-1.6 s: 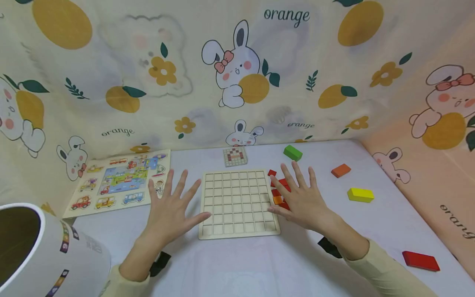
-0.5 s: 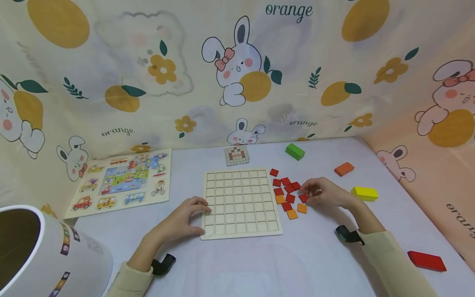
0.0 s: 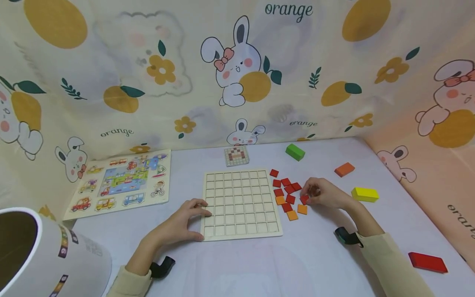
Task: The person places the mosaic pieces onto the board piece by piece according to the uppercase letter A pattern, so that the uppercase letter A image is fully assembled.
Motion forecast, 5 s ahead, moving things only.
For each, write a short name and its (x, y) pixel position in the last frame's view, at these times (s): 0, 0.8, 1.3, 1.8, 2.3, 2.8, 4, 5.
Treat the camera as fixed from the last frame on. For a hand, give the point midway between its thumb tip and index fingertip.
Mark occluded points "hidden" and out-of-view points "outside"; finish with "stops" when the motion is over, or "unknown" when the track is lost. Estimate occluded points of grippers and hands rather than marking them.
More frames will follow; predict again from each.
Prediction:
red square mosaic tile: (304, 199) (272, 181) (236, 174) stops
red square mosaic tile: (296, 186) (296, 186) (296, 186) (296, 186) (296, 186) (296, 186) (294, 181) (228, 183)
right hand: (307, 198) (274, 182) (239, 172) (239, 173) (240, 172) (280, 170) (293, 181) (230, 181)

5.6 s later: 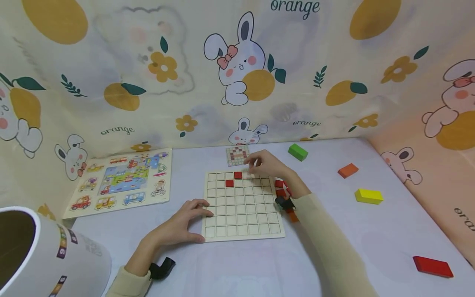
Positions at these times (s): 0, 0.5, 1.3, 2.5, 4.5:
red square mosaic tile: (276, 173) (276, 173) (267, 169) (248, 182) (248, 182)
right hand: (251, 168) (279, 171) (271, 169) (257, 176) (296, 190)

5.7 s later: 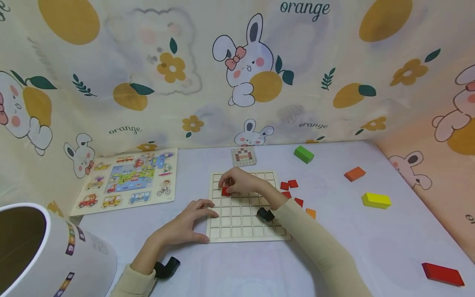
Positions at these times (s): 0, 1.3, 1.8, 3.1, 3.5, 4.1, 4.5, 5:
red square mosaic tile: (293, 183) (292, 184) (293, 184) (226, 201) stops
right hand: (228, 190) (292, 180) (294, 184) (228, 198) (229, 201) (255, 184) (286, 182) (289, 185)

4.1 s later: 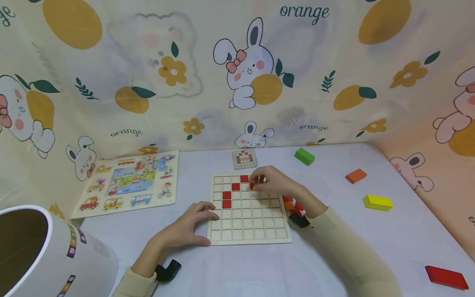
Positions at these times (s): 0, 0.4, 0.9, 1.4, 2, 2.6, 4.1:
red square mosaic tile: (285, 188) (285, 188) (285, 188) (283, 187) (233, 204) (229, 210) (227, 213)
right hand: (256, 186) (287, 183) (290, 187) (284, 184) (237, 203) (232, 207) (281, 193)

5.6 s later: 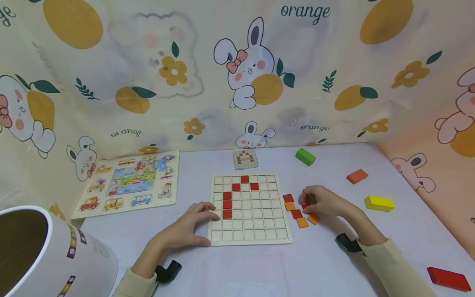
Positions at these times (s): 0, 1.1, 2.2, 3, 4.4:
red square mosaic tile: (306, 204) (290, 199) (265, 194) stops
right hand: (305, 207) (294, 198) (267, 193) (299, 205) (302, 214)

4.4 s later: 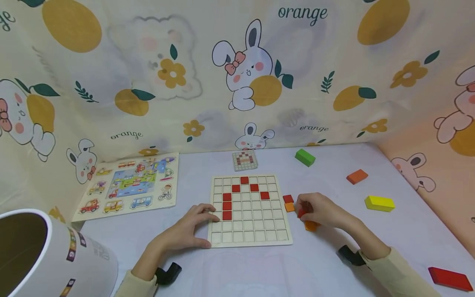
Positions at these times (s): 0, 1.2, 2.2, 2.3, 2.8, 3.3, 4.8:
red square mosaic tile: (302, 212) (267, 203) (266, 204) (266, 204) (266, 204) (266, 204) hidden
red square mosaic tile: (288, 199) (288, 199) (288, 199) (288, 199) (288, 199) (288, 199) (267, 213)
right hand: (302, 215) (269, 202) (287, 204) (291, 204) (293, 198) (292, 199) (271, 213)

